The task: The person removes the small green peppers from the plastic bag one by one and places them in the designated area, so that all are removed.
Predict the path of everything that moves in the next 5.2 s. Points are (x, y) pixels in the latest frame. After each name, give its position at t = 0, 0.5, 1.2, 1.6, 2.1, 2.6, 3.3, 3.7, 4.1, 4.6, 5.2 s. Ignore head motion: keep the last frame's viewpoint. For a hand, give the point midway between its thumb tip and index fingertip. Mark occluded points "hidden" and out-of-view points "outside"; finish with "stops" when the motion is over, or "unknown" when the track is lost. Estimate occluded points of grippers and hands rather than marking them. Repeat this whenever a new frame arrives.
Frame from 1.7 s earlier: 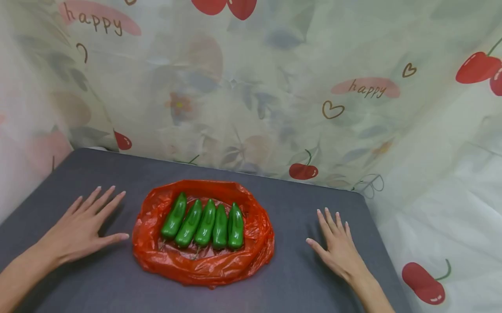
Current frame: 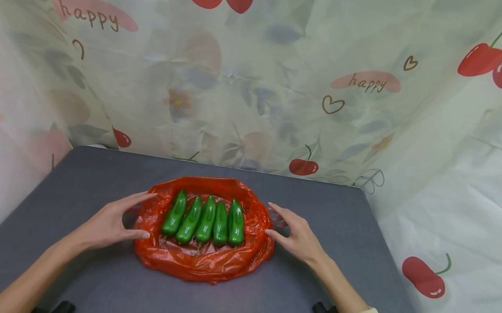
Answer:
small green pepper: (236, 223) (236, 223) (236, 223) (236, 223) (236, 223) (236, 220) (237, 209) (239, 201) (247, 193) (265, 189) (284, 190)
left hand: (158, 211) (162, 212) (166, 216) stops
right hand: (267, 216) (255, 218) (243, 223) (237, 225) (231, 226) (234, 223) (236, 216) (241, 210) (248, 202) (265, 197) (282, 198)

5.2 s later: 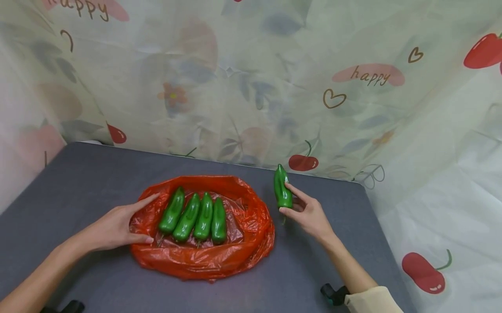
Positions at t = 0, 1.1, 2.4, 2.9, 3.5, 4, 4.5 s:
right hand: (281, 195) (291, 192) (294, 192) (294, 190) (284, 191) (270, 198) (255, 203)

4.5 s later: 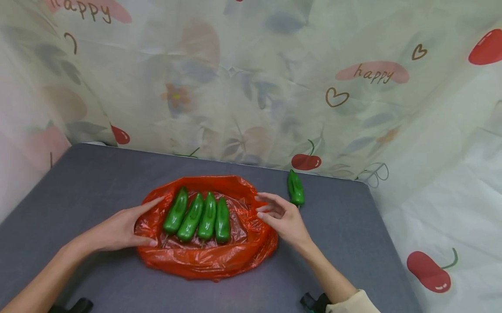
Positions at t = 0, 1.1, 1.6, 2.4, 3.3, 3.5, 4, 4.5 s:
small green pepper: (222, 221) (222, 221) (222, 221) (221, 220) (231, 214) (235, 214) (248, 209) (266, 207)
right hand: (259, 203) (232, 215) (225, 218) (218, 220) (231, 213) (233, 213) (247, 210) (265, 209)

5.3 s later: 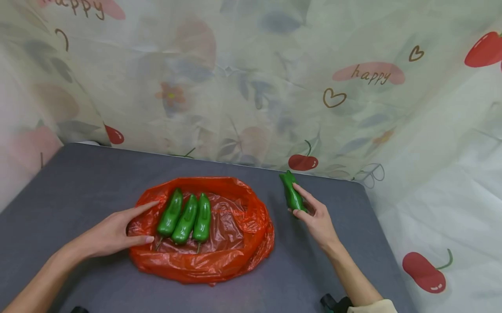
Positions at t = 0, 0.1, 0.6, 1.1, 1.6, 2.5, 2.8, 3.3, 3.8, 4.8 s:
small green pepper: (293, 196) (295, 194) (307, 187) (311, 187) (311, 190) (306, 190) stops
right hand: (291, 196) (293, 195) (304, 188) (309, 187) (309, 188) (309, 190) (312, 188) (309, 188) (293, 192) (251, 203)

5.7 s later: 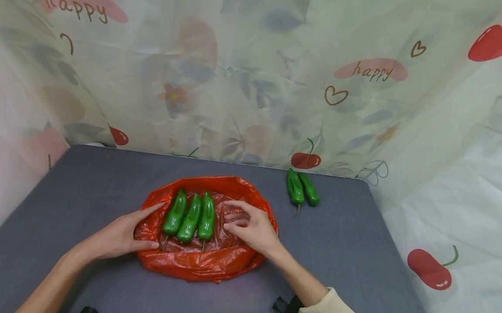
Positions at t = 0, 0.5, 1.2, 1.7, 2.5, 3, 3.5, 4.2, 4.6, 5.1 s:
small green pepper: (207, 217) (207, 217) (207, 217) (206, 216) (207, 213) (213, 211) (218, 209) (233, 207) (242, 206) (253, 204)
right hand: (226, 212) (218, 216) (208, 219) (202, 220) (206, 215) (213, 215) (219, 214) (233, 214) (243, 213) (253, 212)

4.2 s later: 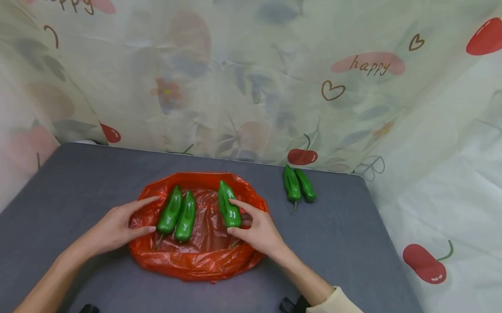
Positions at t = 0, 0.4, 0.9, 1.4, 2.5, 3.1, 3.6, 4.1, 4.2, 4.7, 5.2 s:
small green pepper: (229, 205) (238, 204) (249, 202) (265, 199) (300, 190) (315, 186) (324, 183) (326, 184) (326, 184) (326, 186) (322, 185)
right hand: (229, 212) (239, 211) (249, 210) (264, 208) (297, 195) (311, 191) (320, 186) (324, 187) (324, 186) (324, 187) (319, 186)

